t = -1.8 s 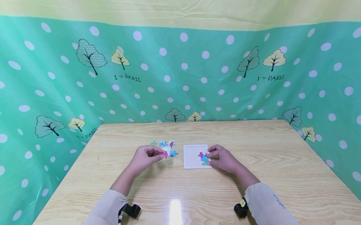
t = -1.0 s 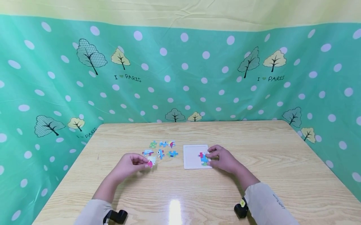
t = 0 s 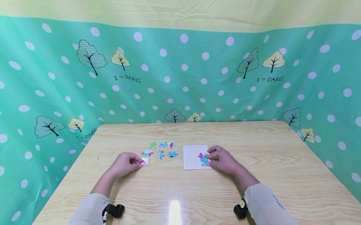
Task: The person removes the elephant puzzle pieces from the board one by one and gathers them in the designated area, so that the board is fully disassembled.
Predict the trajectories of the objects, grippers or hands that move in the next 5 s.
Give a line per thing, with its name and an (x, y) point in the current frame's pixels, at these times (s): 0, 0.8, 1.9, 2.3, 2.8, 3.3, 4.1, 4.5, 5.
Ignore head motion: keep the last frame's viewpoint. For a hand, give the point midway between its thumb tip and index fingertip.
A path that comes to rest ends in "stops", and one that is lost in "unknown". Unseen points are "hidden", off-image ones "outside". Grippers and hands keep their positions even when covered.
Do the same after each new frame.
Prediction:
left hand: (138, 166) (144, 162) (165, 157) (176, 157) (187, 154) (197, 156) (198, 156) stops

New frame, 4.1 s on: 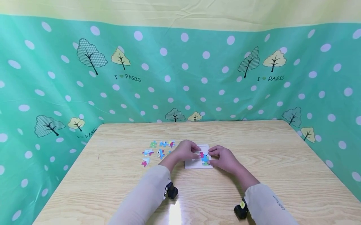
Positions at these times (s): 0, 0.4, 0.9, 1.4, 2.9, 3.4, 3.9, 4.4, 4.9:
pink and blue puzzle piece: (204, 155) (204, 155) (204, 155) (204, 154) (195, 151) (187, 151) (180, 150) (174, 150) (168, 153)
left hand: (198, 155) (199, 156) (200, 157) (201, 156) (193, 152) (185, 152) (178, 150) (171, 151) (165, 155)

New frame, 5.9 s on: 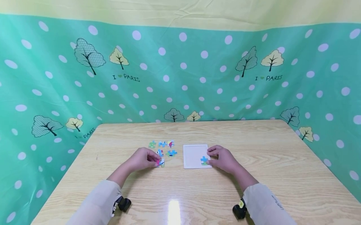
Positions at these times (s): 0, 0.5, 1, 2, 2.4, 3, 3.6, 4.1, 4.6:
left hand: (156, 164) (156, 164) (160, 161) (173, 158) (182, 160) (197, 161) (201, 161) stops

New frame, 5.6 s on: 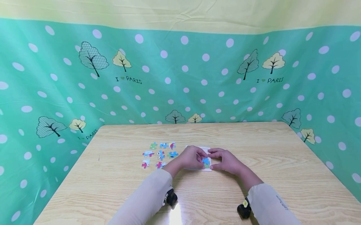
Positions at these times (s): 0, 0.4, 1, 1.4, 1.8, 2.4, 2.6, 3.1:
blue and green puzzle piece: (206, 162) (203, 162) (196, 161) (189, 161) (183, 161) (176, 163) stops
left hand: (204, 164) (201, 163) (194, 160) (187, 160) (180, 161) (173, 164) stops

